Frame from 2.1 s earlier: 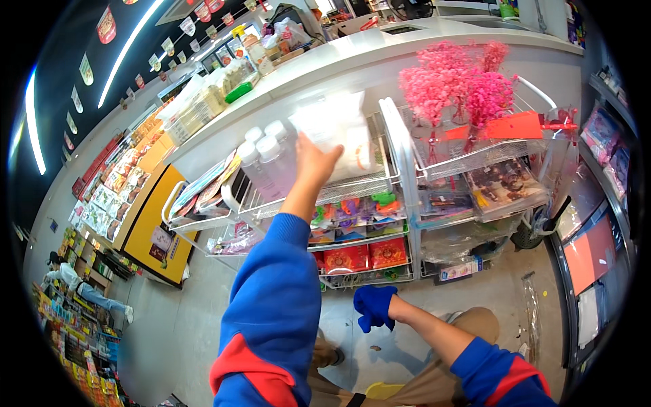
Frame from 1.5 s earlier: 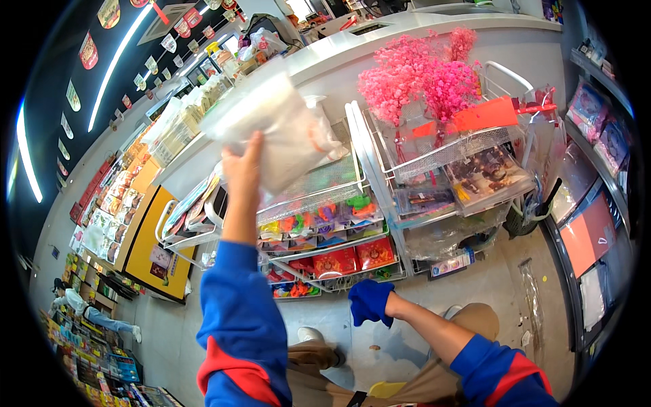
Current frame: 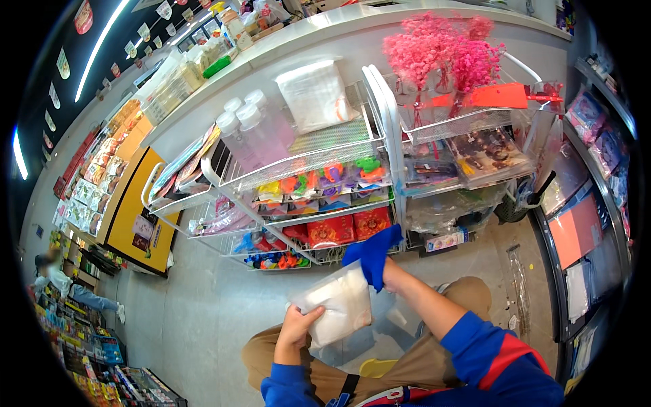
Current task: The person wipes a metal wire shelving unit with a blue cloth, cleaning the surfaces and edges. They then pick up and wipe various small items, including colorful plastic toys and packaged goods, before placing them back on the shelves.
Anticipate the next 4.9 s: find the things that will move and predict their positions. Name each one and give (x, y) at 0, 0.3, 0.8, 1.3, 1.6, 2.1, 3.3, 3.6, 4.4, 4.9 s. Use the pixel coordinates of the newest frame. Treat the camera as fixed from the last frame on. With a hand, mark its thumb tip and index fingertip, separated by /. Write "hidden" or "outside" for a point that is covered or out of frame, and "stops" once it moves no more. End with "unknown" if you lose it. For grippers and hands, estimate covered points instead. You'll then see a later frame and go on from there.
blue cloth: (373, 253) (364, 263) (373, 258) (384, 252) (355, 269) (372, 273) (379, 278) stops
clear bag of white tissues: (337, 304) (346, 301) (346, 322) (309, 302) (323, 281) (332, 288) (200, 137) stops
left hand: (324, 307)/(318, 293) (331, 305)/(325, 291) (324, 300)/(329, 299) (279, 282)/(289, 282) (317, 289)/(319, 279) (313, 289)/(307, 278) (198, 160)/(186, 147) (197, 155)/(188, 141) (167, 165)/(167, 168) (182, 156)/(181, 164)
right hand: (361, 253)/(355, 252) (356, 256)/(354, 255) (363, 255)/(351, 259) (381, 233)/(373, 246) (340, 299)/(335, 277) (356, 264)/(357, 256) (363, 273)/(366, 280) (363, 280)/(366, 290) (360, 282)/(361, 286) (370, 292)/(366, 288)

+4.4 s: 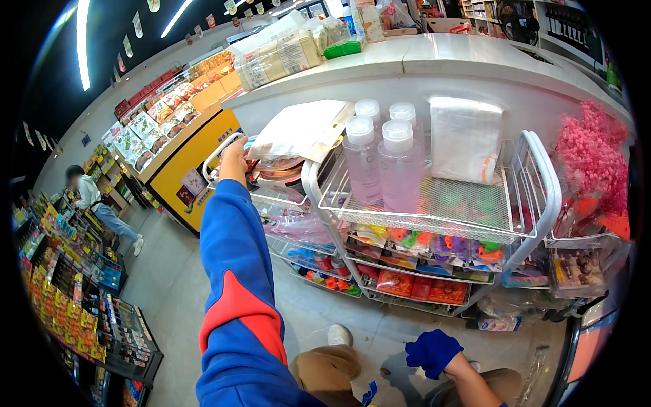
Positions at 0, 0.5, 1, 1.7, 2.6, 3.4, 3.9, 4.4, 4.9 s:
blue cloth: (431, 352) (433, 350) (432, 351) (433, 351) (437, 355) (418, 357) (422, 358) (411, 361) (411, 353)
pack of pastel strands with pink header: (250, 146) hidden hidden (153, 139) (384, 363) (394, 369) (344, 359) (273, 234) (302, 236)
left hand: (250, 138)/(248, 141) (272, 135)/(267, 143) (267, 135)/(266, 139) (149, 150)/(149, 149) (367, 369)/(368, 367) (392, 364)/(392, 353) (332, 334)/(336, 328) (292, 236)/(292, 235) (275, 231)/(283, 229)
right hand: (420, 350)/(418, 353) (422, 361)/(421, 356) (420, 364)/(416, 354) (421, 356)/(418, 349) (426, 362)/(422, 361) (410, 362)/(410, 362) (424, 358)/(420, 354) (419, 358)/(413, 353) (399, 359)/(396, 359)

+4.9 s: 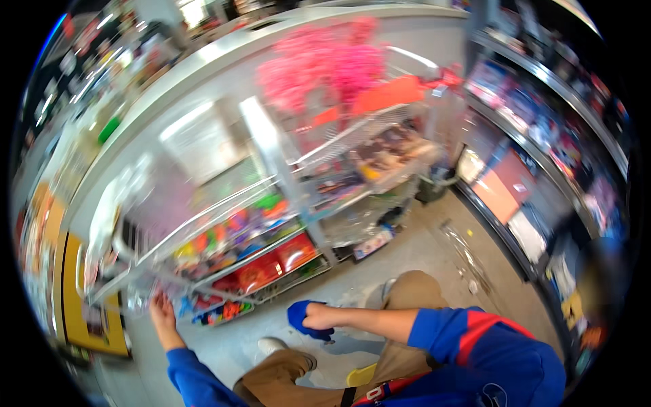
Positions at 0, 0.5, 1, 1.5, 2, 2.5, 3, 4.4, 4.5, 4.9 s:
blue cloth: (303, 318) (305, 305) (307, 306) (296, 314) (316, 334) (323, 330) (318, 340) (323, 339) (337, 338) (374, 337)
pack of rainbow strands with white label: hidden hidden hidden hidden hidden hidden (448, 152) (510, 153) (513, 173) (332, 308)
left hand: (146, 299)/(150, 293) (239, 319)/(240, 313) (287, 320)/(282, 309) (272, 330)/(270, 321) (287, 349)/(288, 349) (286, 349)/(286, 347) (279, 363)/(280, 361) (302, 349)/(295, 333) (319, 339)/(312, 323) (360, 330)/(354, 308)
right hand: (298, 329)/(297, 331) (295, 320)/(295, 326) (295, 319)/(292, 315) (344, 324)/(333, 314) (432, 171)/(430, 164) (433, 160)/(432, 158) (436, 159)/(439, 160) (565, 163)/(561, 163) (573, 182)/(569, 184) (442, 253)/(440, 262)

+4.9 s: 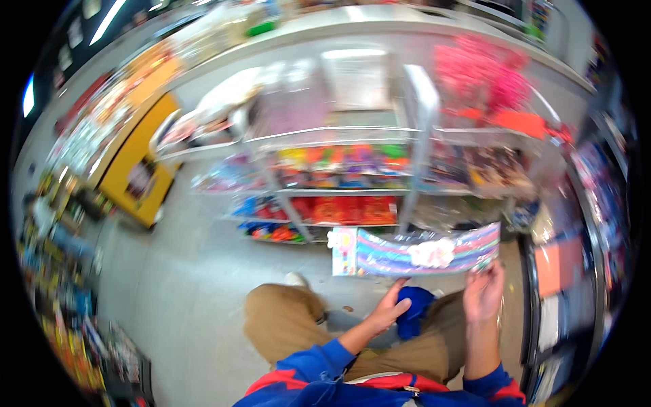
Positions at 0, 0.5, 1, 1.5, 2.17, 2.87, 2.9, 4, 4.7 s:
blue cloth: (413, 310) (319, 302) (321, 296) (368, 267) (372, 268) (399, 209) (403, 209) (374, 244) (369, 243)
clear bag of white tissues: (357, 79) (357, 79) (357, 79) (357, 79) (357, 79) (355, 77) (355, 78) (343, 229) (340, 281)
pack of rainbow strands with white label: (417, 252) (278, 258) (273, 260) (234, 203) (232, 175) (248, 161) stops
left hand: (408, 297)/(410, 278) (305, 256)/(316, 252) (288, 258)/(300, 254) (234, 195)/(248, 198) (273, 194)/(261, 181) (360, 69)/(322, 63) (359, 68)/(322, 66) (367, 251)/(349, 231) (328, 277)/(324, 258)
right hand: (503, 264)/(499, 270) (352, 301)/(355, 287) (341, 290)/(337, 275) (367, 267)/(365, 266) (379, 266)/(372, 260) (414, 193)/(396, 186) (417, 193)/(398, 186) (358, 254)/(357, 230) (384, 224)/(356, 237)

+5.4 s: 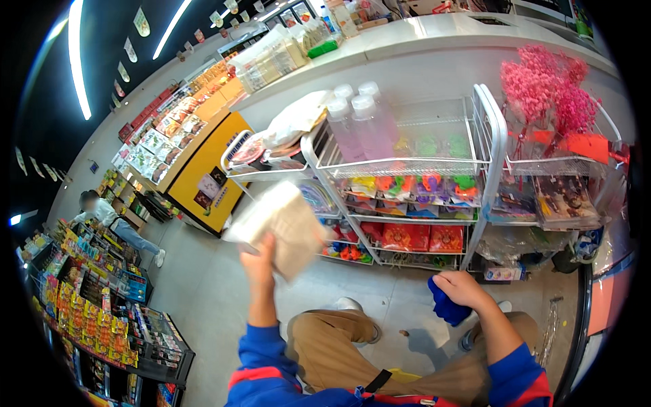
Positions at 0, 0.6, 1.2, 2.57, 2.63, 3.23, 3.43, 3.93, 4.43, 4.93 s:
blue cloth: (447, 303) (447, 300) (438, 299) (444, 296) (440, 299) (435, 298) (434, 298) (434, 307) (442, 302) (442, 300)
clear bag of white tissues: (280, 230) (259, 133) (268, 124) stops
clear pink bottle with white cap: (371, 129) (371, 129) (368, 121) (386, 9) stops
clear pink bottle with white cap: (379, 110) (379, 110) (379, 110) (379, 110) (379, 110) (390, 110) (387, 111) (354, 14) (359, 15) (390, 9)
left hand: (276, 236)/(261, 227) (269, 143)/(253, 131) (389, 126)/(347, 116) (378, 91)/(357, 72) (378, 101)/(358, 81) (401, 104)/(365, 94) (398, 107)/(363, 97) (355, 7)/(319, 9) (359, 23)/(327, 18) (341, 96)/(317, 86)
right hand: (436, 279)/(441, 287) (435, 282)/(440, 288) (426, 283)/(429, 286) (427, 289)/(433, 290) (425, 289)/(431, 290) (417, 287)/(424, 287) (417, 286)/(424, 286) (413, 298)/(420, 298) (417, 296)/(424, 297) (420, 293)/(427, 292)

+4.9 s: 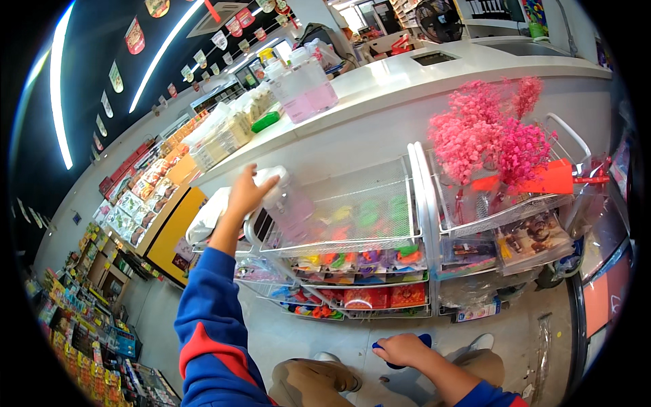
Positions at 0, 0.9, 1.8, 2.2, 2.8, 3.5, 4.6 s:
blue cloth: (401, 355) (398, 355) (406, 352) (397, 355) (397, 357) (401, 355) (398, 328)
clear pink bottle with white cap: (284, 215) (310, 101) (290, 95) stops
clear pink bottle with white cap: (292, 195) (292, 195) (292, 195) (296, 192) (255, 114) (273, 106) (273, 106)
left hand: (278, 177)/(259, 167) (322, 105)/(295, 88) (295, 167)/(270, 155) (307, 182)/(277, 180) (262, 111)/(246, 112) (273, 125)/(264, 116) (349, 265)/(360, 265)
right hand: (376, 352)/(385, 349) (372, 351)/(381, 349) (376, 352)/(385, 350) (373, 350)/(382, 348) (368, 355)/(377, 353) (376, 352)/(386, 349) (395, 304)/(393, 313)

